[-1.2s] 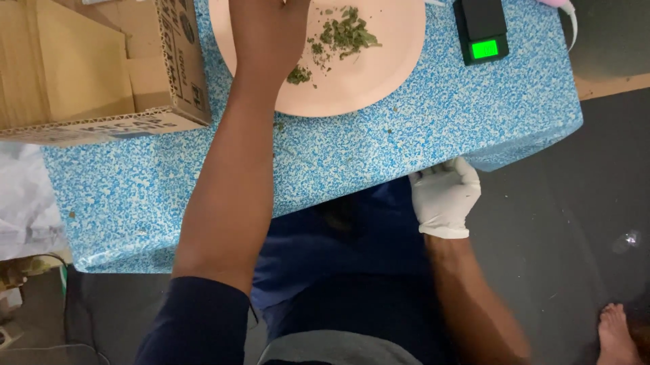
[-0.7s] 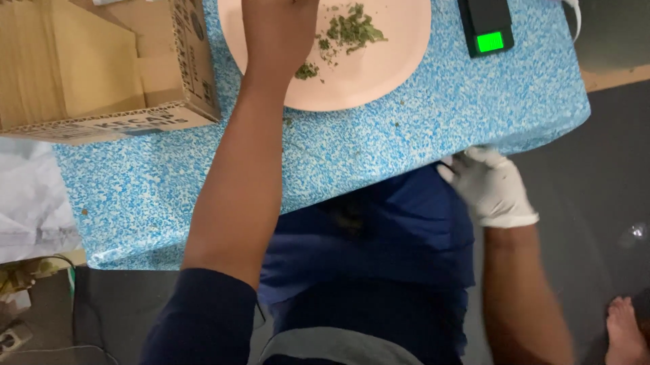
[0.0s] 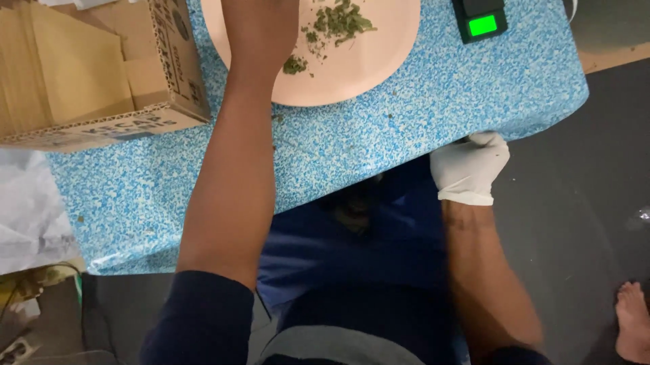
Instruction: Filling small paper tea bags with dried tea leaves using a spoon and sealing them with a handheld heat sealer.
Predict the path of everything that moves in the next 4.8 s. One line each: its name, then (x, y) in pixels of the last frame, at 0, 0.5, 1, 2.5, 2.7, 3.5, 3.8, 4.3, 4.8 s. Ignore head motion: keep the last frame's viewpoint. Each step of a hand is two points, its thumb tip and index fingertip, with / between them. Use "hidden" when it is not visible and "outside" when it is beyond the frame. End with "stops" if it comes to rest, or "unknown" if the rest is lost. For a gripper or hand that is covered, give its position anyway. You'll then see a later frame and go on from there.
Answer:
left hand: (269, 86)/(268, 82) (267, 94)/(267, 90) outside outside outside outside outside outside outside
right hand: (473, 140)/(482, 161) (468, 140)/(475, 157) (474, 136)/(471, 146) outside outside outside outside outside outside

